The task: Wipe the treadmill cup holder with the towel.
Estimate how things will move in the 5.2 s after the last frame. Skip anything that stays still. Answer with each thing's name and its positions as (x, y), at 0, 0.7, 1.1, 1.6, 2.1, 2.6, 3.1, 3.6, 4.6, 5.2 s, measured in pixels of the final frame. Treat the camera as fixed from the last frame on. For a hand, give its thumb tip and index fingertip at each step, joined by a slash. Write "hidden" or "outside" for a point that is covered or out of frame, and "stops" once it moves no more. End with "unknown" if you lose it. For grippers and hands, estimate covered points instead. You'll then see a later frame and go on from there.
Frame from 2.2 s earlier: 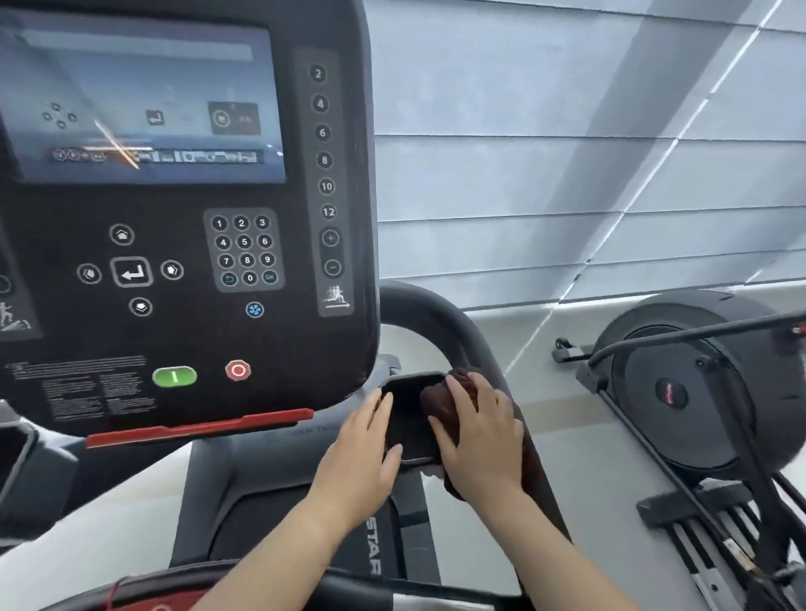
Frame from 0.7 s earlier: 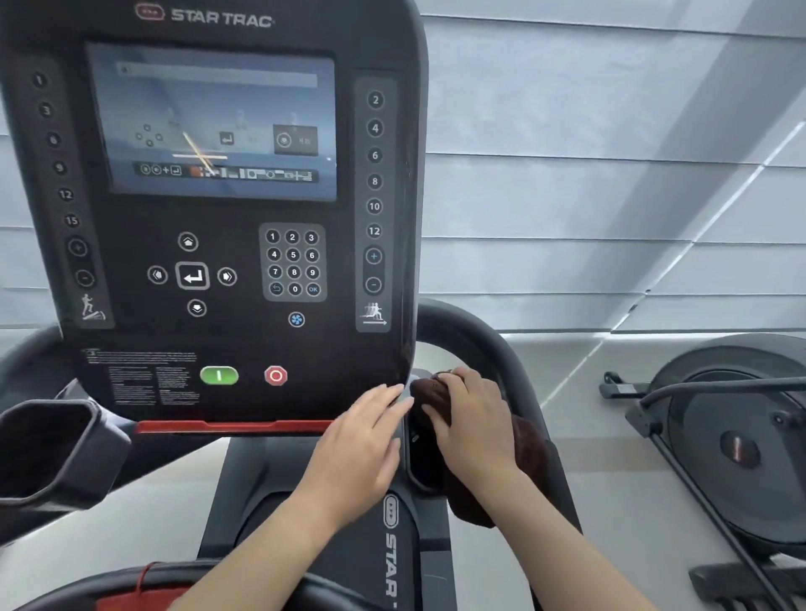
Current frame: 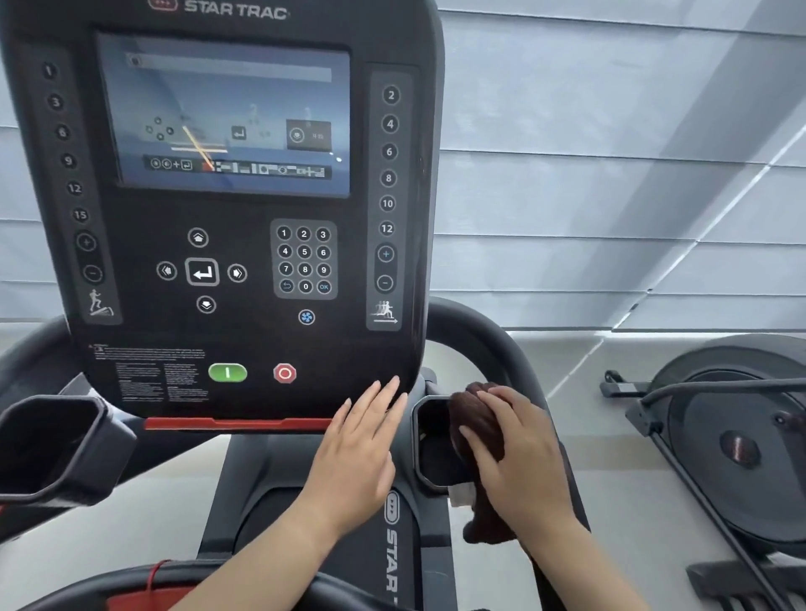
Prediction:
dark brown towel: (481, 451) (496, 460) (455, 483) (470, 505) (409, 551) outside hidden hidden hidden hidden
left hand: (382, 471)/(403, 405) (393, 471)/(424, 415) (374, 478)/(388, 426) (378, 487)/(397, 445) (306, 537)/(332, 477) outside unknown
right hand: (465, 429)/(478, 392) (465, 466)/(480, 438) (411, 489)/(424, 451) (440, 503)/(451, 461) (389, 524)/(412, 470) outside unknown

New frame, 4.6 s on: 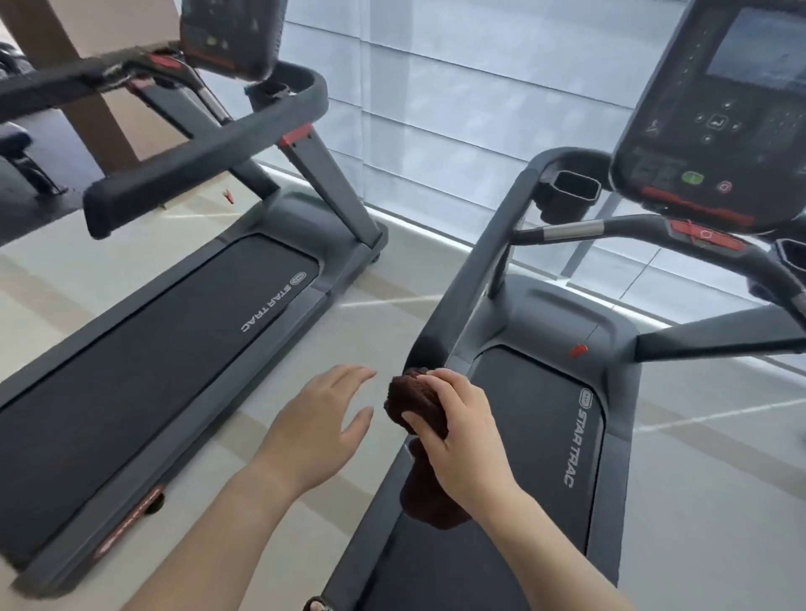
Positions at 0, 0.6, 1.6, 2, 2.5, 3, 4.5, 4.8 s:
dark brown towel: (426, 441) (230, 370) (117, 251) (75, 201) (104, 188) (124, 163) (197, 140) (207, 139)
left hand: (373, 404)/(378, 362) (177, 349)/(187, 311) (74, 231)/(77, 209) (13, 208)/(20, 189) (58, 174)/(69, 159) (111, 111)/(131, 103) (215, 112)/(235, 108) (222, 116)/(242, 110)
right hand: (406, 411)/(415, 374) (212, 341)/(225, 314) (105, 230)/(115, 217) (66, 173)/(79, 163) (96, 156)/(113, 152) (116, 154)/(136, 148) (201, 128)/(224, 131) (205, 129)/(227, 129)

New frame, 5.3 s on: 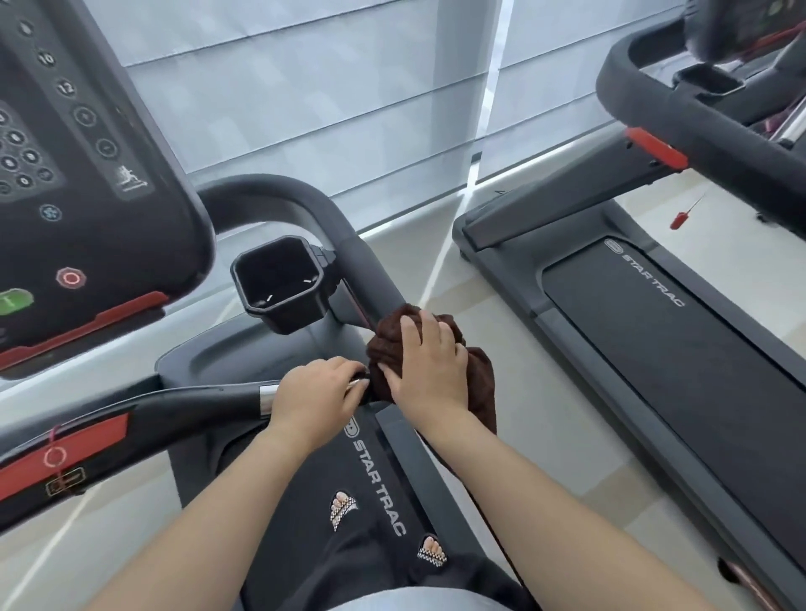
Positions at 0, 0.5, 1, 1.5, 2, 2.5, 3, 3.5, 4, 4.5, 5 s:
dark brown towel: (426, 365) (423, 360) (443, 391) (449, 411) (287, 414) (289, 405) (188, 426) (155, 431) (112, 439) (116, 437) (112, 432)
left hand: (366, 379)/(364, 371) (360, 377)/(361, 370) (334, 373)/(332, 356) (231, 398)/(231, 383) (178, 407)/(184, 390) (188, 398)/(196, 385) (82, 432)/(89, 411) (44, 445)/(66, 425) outside/(26, 456) outside/(21, 458) outside/(23, 455)
right hand: (383, 361)/(406, 317) (385, 360)/(407, 310) (400, 377)/(423, 334) (417, 403)/(429, 361) (247, 424)/(261, 373) (249, 415)/(264, 369) (121, 411)/(156, 373) (106, 415)/(137, 379) (48, 434)/(89, 394) (52, 437)/(92, 396) (50, 421)/(76, 380)

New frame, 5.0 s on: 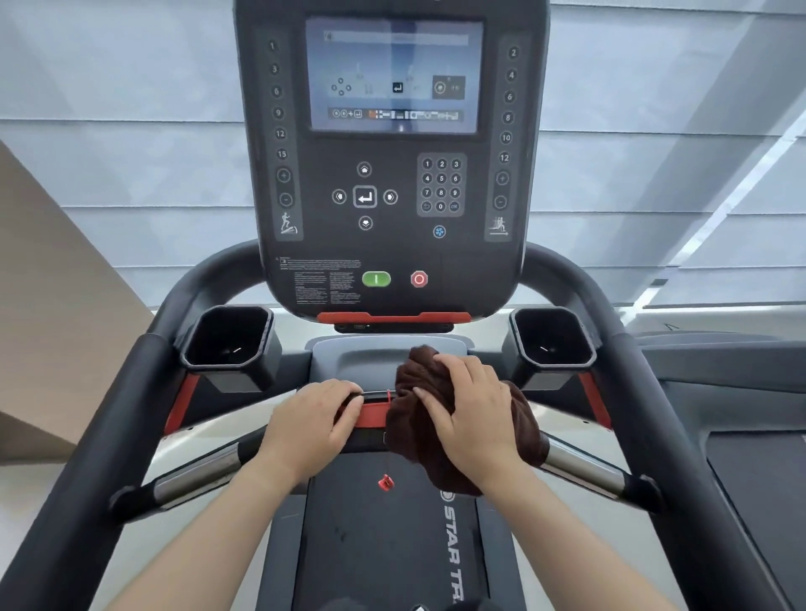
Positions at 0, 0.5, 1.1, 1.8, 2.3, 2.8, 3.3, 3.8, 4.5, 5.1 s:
dark brown towel: (451, 418) (341, 426) (235, 459) (211, 460) (78, 418) (87, 415) (70, 461) outside outside outside
left hand: (357, 397)/(362, 398) (219, 443)/(226, 445) (93, 489)/(100, 451) (94, 487)/(91, 446) (65, 493)/(38, 469) (55, 502)/(32, 484) outside outside outside outside
right hand: (419, 388)/(432, 363) (278, 423)/(290, 387) (162, 487)/(189, 450) (156, 463)/(185, 427) (25, 405)/(40, 366) (57, 449)/(63, 410) (15, 495)/(28, 454) outside outside outside

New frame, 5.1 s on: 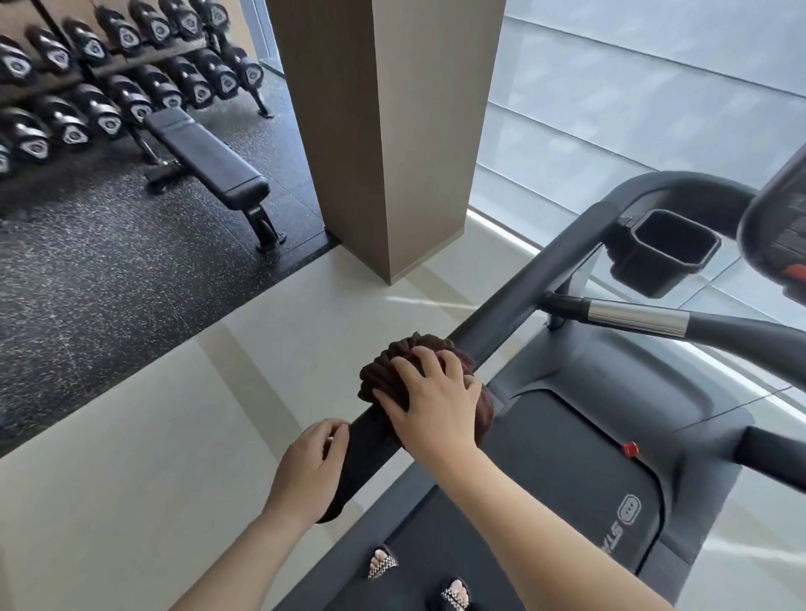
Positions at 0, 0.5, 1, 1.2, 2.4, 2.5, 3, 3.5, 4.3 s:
dark brown towel: (418, 383) (404, 399) (426, 370) (458, 347) (679, 234) (673, 216) (663, 233) (668, 229) (679, 234)
left hand: (344, 426)/(359, 433) (310, 418)/(324, 414) (375, 397)/(384, 386) (418, 374)/(423, 358) (617, 220)/(613, 201) (623, 214)/(621, 194) (616, 215)/(621, 195) (616, 214)/(621, 194) (639, 212)/(640, 209)
right hand: (379, 388)/(396, 365) (369, 383)/(391, 358) (409, 362)/(430, 337) (450, 336)/(464, 310) (680, 204)/(697, 187) (675, 197)/(691, 182) (667, 210)/(674, 200) (670, 209)/(674, 197) (676, 210)/(680, 192)

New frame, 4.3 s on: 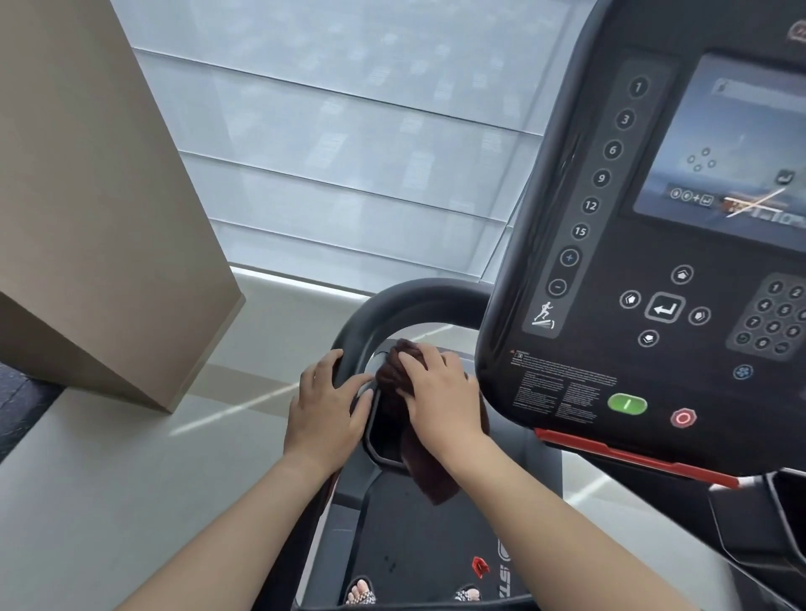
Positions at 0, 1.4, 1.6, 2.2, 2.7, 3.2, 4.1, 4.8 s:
dark brown towel: (421, 416) (444, 449) (464, 441) (448, 442) (445, 438) (509, 475) outside outside
left hand: (367, 391)/(369, 374) (355, 413)/(354, 380) (384, 403)/(387, 370) (383, 406)/(390, 370) (382, 406)/(389, 371) (439, 406)/(446, 374) outside (801, 538)/(768, 485)
right hand: (405, 380)/(401, 348) (440, 431)/(437, 393) (465, 427)/(469, 387) (421, 448)/(433, 409) (417, 441)/(427, 399) (484, 462)/(495, 428) outside outside

